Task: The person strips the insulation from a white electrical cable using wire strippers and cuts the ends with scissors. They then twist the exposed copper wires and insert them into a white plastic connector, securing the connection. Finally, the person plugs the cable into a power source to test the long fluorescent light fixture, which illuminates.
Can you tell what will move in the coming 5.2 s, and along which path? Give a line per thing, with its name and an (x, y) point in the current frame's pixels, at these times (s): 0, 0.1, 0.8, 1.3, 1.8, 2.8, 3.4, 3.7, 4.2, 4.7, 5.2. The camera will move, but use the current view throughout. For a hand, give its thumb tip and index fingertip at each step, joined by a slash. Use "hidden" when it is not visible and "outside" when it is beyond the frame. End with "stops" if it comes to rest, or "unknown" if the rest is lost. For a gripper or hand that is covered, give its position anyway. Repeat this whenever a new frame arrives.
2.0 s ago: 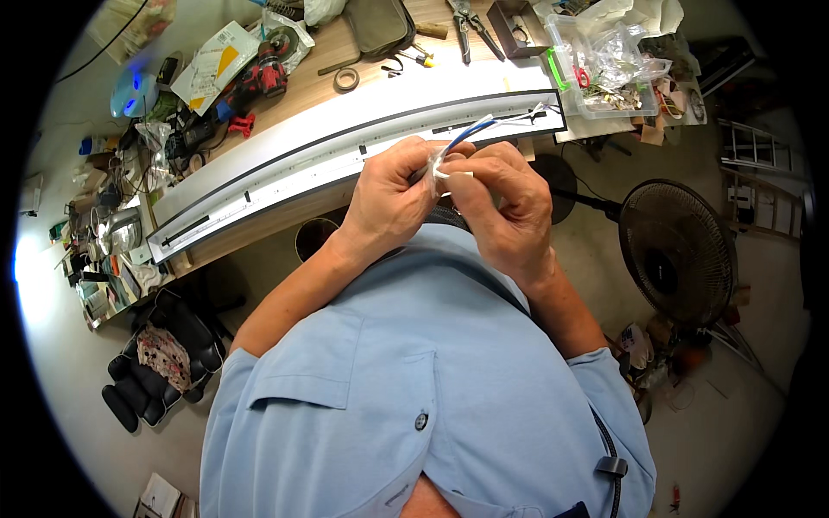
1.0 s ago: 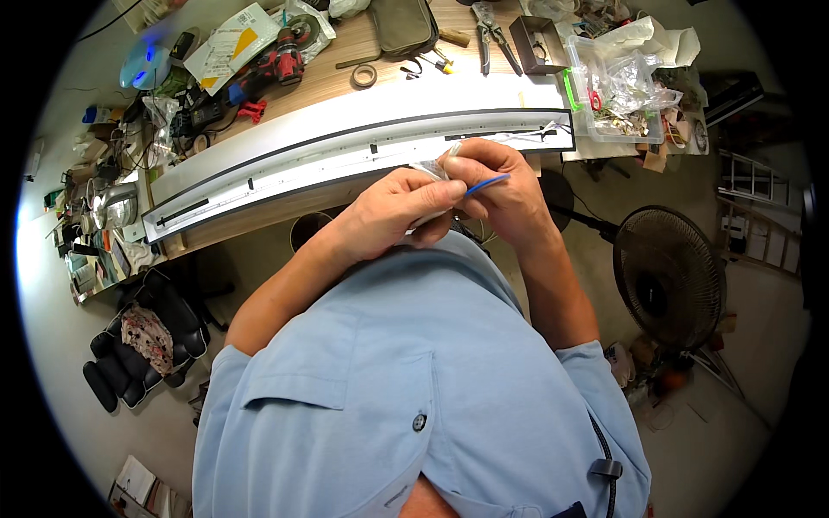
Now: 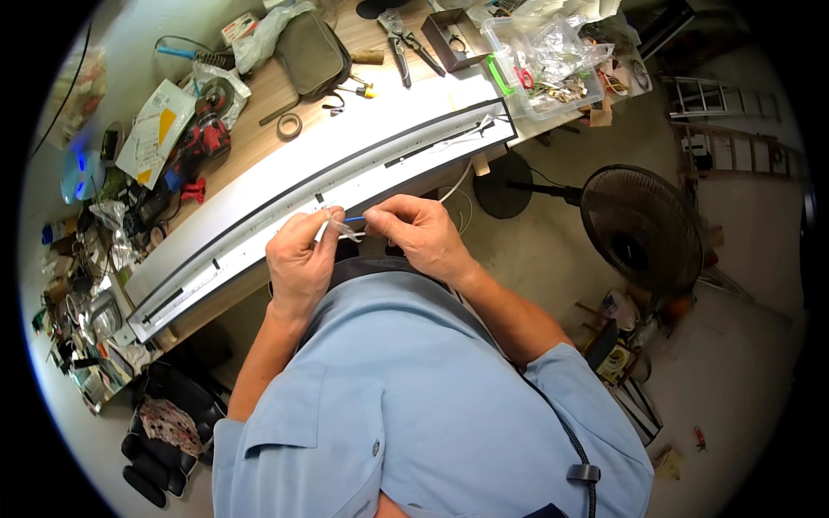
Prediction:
white electrical cable with blue and brown wires: (347, 225) (374, 234) (415, 217) (446, 207) (407, 232) (407, 232) (339, 244) (345, 245) (336, 245) (377, 224) (426, 229)
red-handled scissors: (525, 76) (525, 76) (517, 74) (550, 143) (450, 244) (472, 185) (403, 190) (385, 193) (375, 224) (440, 206) (546, 90)
strip of white cable sheath: (324, 229) (307, 224) (327, 250) (349, 171) (382, 136) (367, 165) (294, 268) (290, 315) hidden hidden hidden
left hand: (336, 219)/(337, 214) (328, 220)/(333, 223) (350, 246)/(353, 252) (366, 168)/(371, 179) (387, 124)/(388, 143) (371, 160)/(388, 167) (297, 269)/(308, 272) (293, 311)/(292, 309) (286, 288)/(294, 292) (366, 237)/(374, 242) (331, 250)/(336, 232)
right hand: (379, 211)/(373, 217) (414, 178)/(406, 186) (518, 73)/(526, 70) (551, 146)/(535, 135) (464, 248)/(436, 245) (461, 183)/(475, 161) (423, 157)/(422, 142) (423, 162)/(424, 149) (404, 192)/(406, 168) (432, 196)/(425, 172) (541, 88)/(546, 88)

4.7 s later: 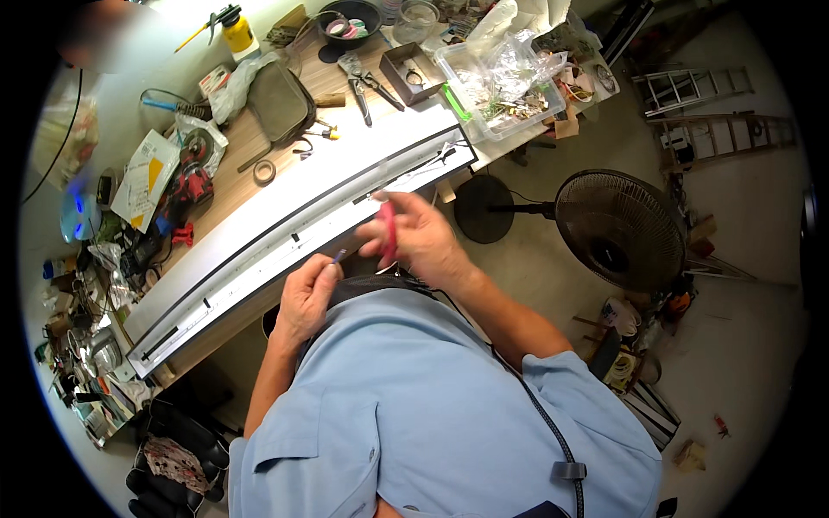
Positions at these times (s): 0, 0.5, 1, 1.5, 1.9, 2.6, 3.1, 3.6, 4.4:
white electrical cable with blue and brown wires: (341, 256) (387, 257) (363, 259) (339, 259) (330, 263) (314, 270) (311, 278) (309, 288) (289, 297)
red-handled scissors: (387, 233) (502, 110) (495, 121) stops
black and gray wire strippers: (361, 83) (361, 83) (361, 83) (361, 83) (366, 84) (329, 190) (296, 225) (293, 241) (266, 242)
left hand: (331, 268)/(341, 273) (300, 282)/(305, 265) (267, 286)/(267, 268) (252, 282)/(260, 270) (260, 287)/(265, 271) (277, 193)/(279, 192) (283, 206)/(277, 202) (280, 221)/(279, 215) (262, 226)/(263, 223)
right hand: (385, 225)/(381, 204) (500, 109)/(506, 108) (494, 120)/(497, 121) (468, 84)/(477, 84) (365, 103)/(391, 76) (354, 196)/(334, 211) (339, 213)/(314, 250) (345, 236)/(317, 263) (313, 242)/(303, 261)

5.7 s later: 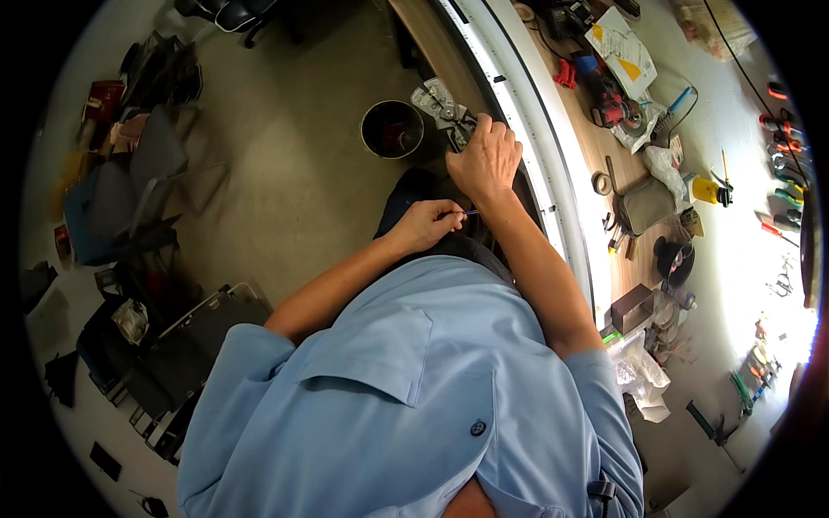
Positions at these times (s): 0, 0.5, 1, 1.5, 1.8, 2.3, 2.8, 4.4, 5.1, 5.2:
white electrical cable with blue and brown wires: (464, 215) (457, 184) (518, 258) (572, 276) (579, 272) (568, 247) (593, 282) (654, 353) (644, 353) (643, 354)
black and gray wire strippers: (456, 124) (538, 166) (630, 276) (638, 272) stops
white plastic connector with cord: hidden hidden hidden hidden hidden (648, 277) (737, 386) (620, 429) (610, 429) (608, 428)
left hand: (460, 216)/(461, 219) (452, 187)/(457, 192) (521, 169)/(522, 175) (605, 195)/(616, 203) (611, 210)/(609, 226) (598, 181)/(598, 196) (633, 236)/(631, 249) (649, 375)/(637, 375) (639, 380)/(626, 378) (639, 381)/(626, 379)
right hand: (459, 148)/(482, 126) (524, 192)/(540, 185) (626, 270)/(631, 291) (623, 271)/(625, 271) (606, 253)/(601, 255) (651, 272)/(646, 276) (739, 382)/(739, 380) (632, 383)/(655, 384) (616, 385)/(643, 386) (611, 384)/(641, 385)

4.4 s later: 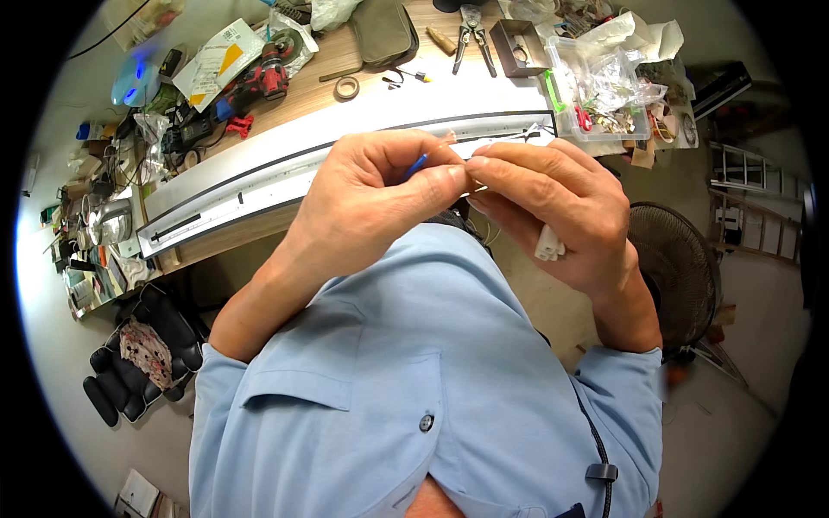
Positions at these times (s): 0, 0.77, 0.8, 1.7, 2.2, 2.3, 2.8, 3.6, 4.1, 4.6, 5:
white electrical cable with blue and brown wires: (420, 163) (421, 178) (424, 178) (451, 183) (449, 182) (449, 182) (457, 171) (457, 197) (445, 199) (438, 193) (450, 190)
white plastic connector with cord: (551, 243) (549, 252) (549, 251) (551, 246) (551, 256) (549, 257) (553, 220) (556, 209) (521, 228) (534, 177) (524, 251)
left hand: (461, 172)/(470, 182) (468, 190)/(476, 197) (470, 190)/(477, 199) (469, 199)/(469, 212) (472, 196)/(472, 212) (472, 196)/(472, 212) (476, 191)/(489, 191) (463, 143)/(470, 137) (439, 154)/(454, 173) (457, 197)/(458, 200) (448, 192)/(457, 199)
right hand: (482, 192)/(479, 164) (477, 220)/(483, 182) (477, 223)/(481, 184) (499, 203)/(502, 193) (507, 199)/(508, 177) (505, 196)/(507, 179) (492, 168)/(493, 155) (503, 161)/(506, 158) (494, 175)/(474, 150) (472, 180)/(485, 205) (470, 213)/(466, 183)

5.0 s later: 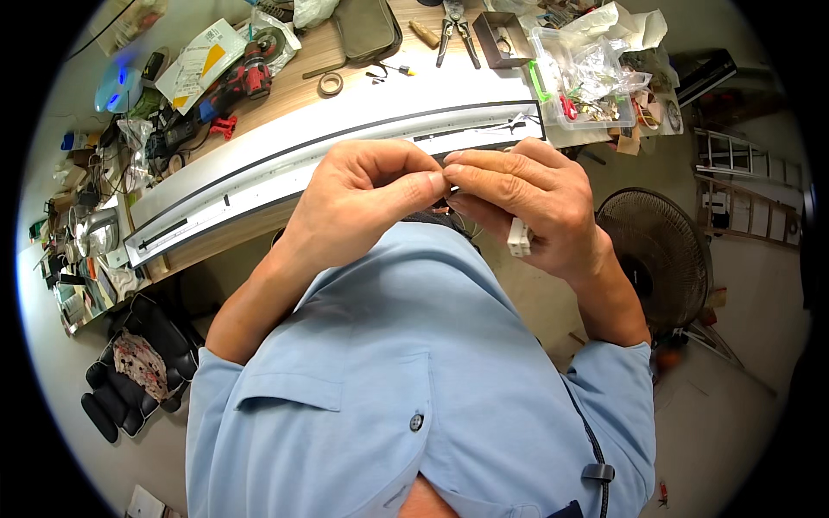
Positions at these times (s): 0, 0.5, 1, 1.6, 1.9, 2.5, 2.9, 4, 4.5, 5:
white electrical cable with blue and brown wires: (443, 179) (465, 193) (467, 208) (472, 212) (482, 217) (481, 201) (485, 198) (445, 172) (408, 157) (407, 191)
white plastic connector with cord: (519, 237) (542, 189) (535, 251) (544, 262) (555, 218) (540, 247) (529, 218) (539, 169) (520, 166) (466, 211)
left hand: (441, 180)/(450, 188) (466, 204)/(463, 199) (461, 208)/(462, 215) (471, 217)/(469, 226) (474, 223)/(466, 238) (468, 202)/(470, 227) (480, 194)/(482, 217) (454, 190)/(461, 188) (434, 178)/(430, 185) (425, 217)/(418, 224)
right hand: (463, 202)/(459, 171) (480, 183)/(490, 213) (478, 214)/(485, 203) (482, 220)/(488, 201) (498, 196)/(515, 218) (498, 195)/(502, 177) (488, 190)/(498, 167) (514, 199)/(499, 145) (525, 170)/(502, 166) (471, 215)/(452, 205)

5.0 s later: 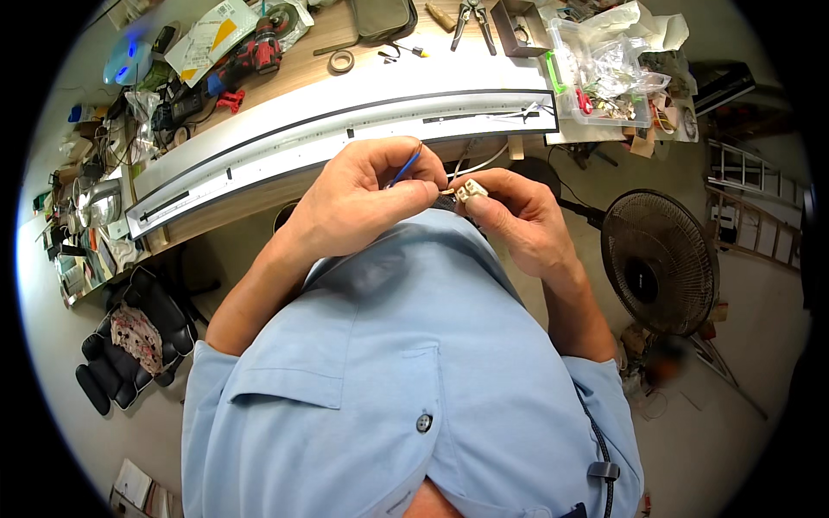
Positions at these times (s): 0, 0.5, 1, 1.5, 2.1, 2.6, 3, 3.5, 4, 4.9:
white electrical cable with blue and brown wires: (408, 166) (422, 183) (424, 182) (430, 186) (419, 193) (425, 186) (423, 166) (427, 163) (429, 167) (428, 176)
white plastic connector with cord: (470, 192) (469, 213) (468, 214) (469, 209) (465, 198) (463, 195) (462, 185) (463, 177) (462, 178) (458, 186)
left hand: (426, 194)/(417, 201) (437, 217)/(431, 223) (435, 217)/(442, 220) (436, 212)/(438, 212) (443, 206)/(450, 195) (437, 194)/(446, 182) (428, 180)/(436, 175) (436, 174)/(451, 163) (437, 179)/(454, 166) (440, 188)/(452, 177)
right hand: (475, 196)/(456, 185) (472, 217)/(452, 224) (472, 220)/(456, 231) (471, 211)/(455, 223) (463, 204)/(454, 214) (464, 203)/(443, 197) (466, 191)/(449, 181) (466, 184)/(449, 179) (468, 185)/(450, 183) (461, 191)/(441, 193)

